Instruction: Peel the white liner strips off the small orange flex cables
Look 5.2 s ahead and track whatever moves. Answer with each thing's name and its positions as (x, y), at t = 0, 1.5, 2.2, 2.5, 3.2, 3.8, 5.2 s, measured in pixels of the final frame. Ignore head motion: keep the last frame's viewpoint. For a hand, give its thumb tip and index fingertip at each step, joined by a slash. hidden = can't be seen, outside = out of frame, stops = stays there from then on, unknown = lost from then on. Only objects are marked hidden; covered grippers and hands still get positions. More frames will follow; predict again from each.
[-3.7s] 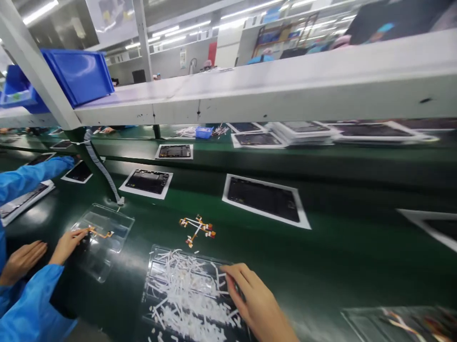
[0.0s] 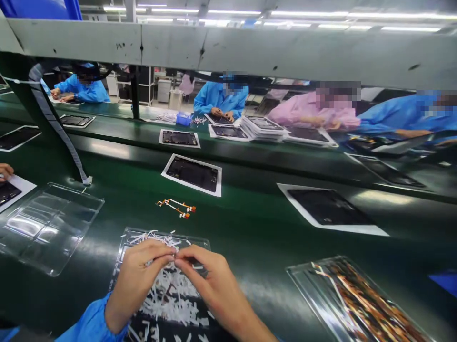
small orange flex cable: (175, 255) (174, 262) (172, 260) (171, 260) (164, 260) (170, 262) (170, 280)
left hand: (173, 252)/(180, 254) (156, 259)/(164, 259) (166, 266)/(174, 258) (166, 266)/(174, 254) (154, 255)/(156, 245) (167, 268)/(173, 264) (165, 281)/(170, 274)
right hand: (176, 258)/(173, 263) (175, 262)/(176, 273) (172, 259)/(169, 264) (171, 261)/(167, 265) (172, 268)/(170, 272) (172, 267)/(163, 267) (173, 295)/(162, 252)

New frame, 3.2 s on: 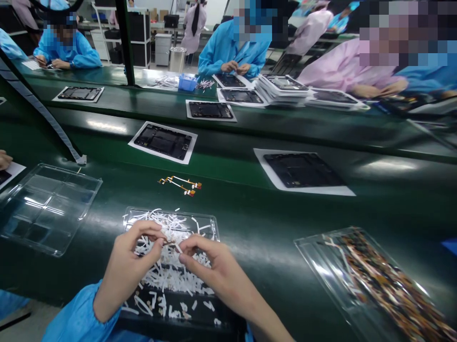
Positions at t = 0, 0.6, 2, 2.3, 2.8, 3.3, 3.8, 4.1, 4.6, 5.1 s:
small orange flex cable: (170, 243) (176, 246) (176, 269) (166, 261) (165, 256) (167, 254) (164, 246) (165, 241) stops
left hand: (158, 238)/(160, 228) (173, 253)/(180, 249) (172, 266)/(177, 260) (162, 258)/(164, 263) (162, 257)/(165, 261) (162, 254)/(162, 261) (167, 247)/(166, 260) (164, 243)/(163, 269) (165, 243)/(166, 264) (164, 246)/(169, 261)
right hand: (178, 252)/(176, 256) (179, 251)/(169, 251) (181, 282)/(167, 239) (176, 264)/(161, 244) (177, 256)/(170, 257) (178, 253)/(173, 261) (170, 256)/(167, 254) (173, 254)/(167, 245) (173, 250)/(168, 242) (173, 250)/(169, 244)

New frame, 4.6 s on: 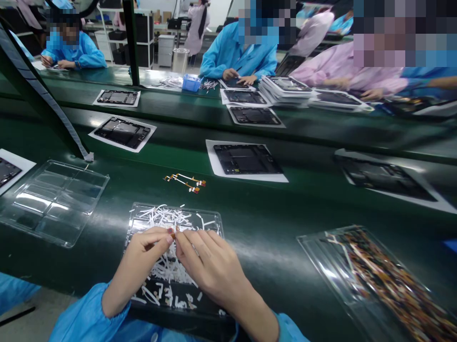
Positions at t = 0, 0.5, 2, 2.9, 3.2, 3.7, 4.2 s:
small orange flex cable: (174, 234) (175, 234) (147, 233) (73, 198) (57, 191) (57, 191) hidden
small orange flex cable: (191, 179) (191, 179) (191, 179) (191, 179) (183, 168) (178, 175) (186, 227)
left hand: (173, 236)/(175, 255) (172, 239)/(177, 253) (133, 236)/(133, 242) unknown
right hand: (181, 242)/(176, 235) (181, 242)/(177, 237) (205, 239)/(215, 260) (203, 191)/(200, 187) (177, 176)/(178, 168) (174, 176)/(173, 168) (192, 222)/(191, 227)

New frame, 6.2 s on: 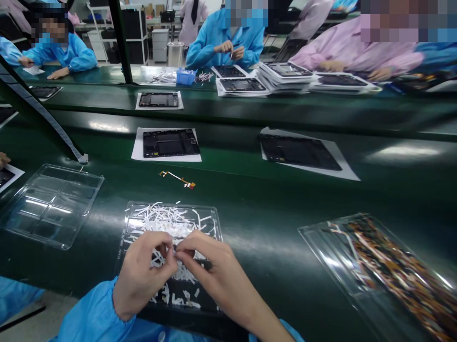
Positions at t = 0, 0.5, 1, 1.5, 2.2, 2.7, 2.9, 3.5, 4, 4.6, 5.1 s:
small orange flex cable: (174, 251) (175, 243) (179, 237) (180, 240) (162, 231) (174, 242) (193, 242) (179, 248) (175, 245) (173, 241) (172, 239)
left hand: (167, 247)/(171, 237) (167, 238)/(168, 224) (173, 247)/(181, 239) (155, 234)/(162, 227) (144, 225)/(149, 223) (166, 242)/(176, 233) (153, 232)/(161, 220) (176, 245)/(180, 250) (172, 248)/(177, 251) (171, 245)/(178, 246) (170, 241)/(168, 248)
right hand: (178, 249)/(176, 257) (179, 246)/(176, 252) (178, 237)/(171, 252) (186, 238)/(182, 250) (178, 244)/(175, 252) (181, 244)/(175, 254) (214, 244)/(202, 249) (181, 255)/(164, 220) (179, 247)/(171, 234) (182, 243)/(178, 246) (178, 244)/(175, 242)

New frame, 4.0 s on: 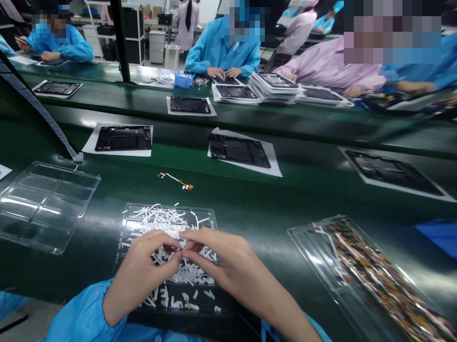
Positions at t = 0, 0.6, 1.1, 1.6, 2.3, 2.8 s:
small orange flex cable: (180, 249) (177, 245) (176, 242) (177, 238) (171, 233) (176, 234)
left hand: (174, 251)/(180, 254) (173, 248)/(181, 249) (172, 244)/(171, 251) (175, 237)/(175, 245) (166, 231)/(166, 256) (170, 237)/(180, 252)
right hand: (185, 251)/(176, 238) (186, 246)/(181, 249) (182, 247)/(178, 245) (182, 253)/(185, 260) (181, 241)/(174, 231) (182, 236)/(177, 239)

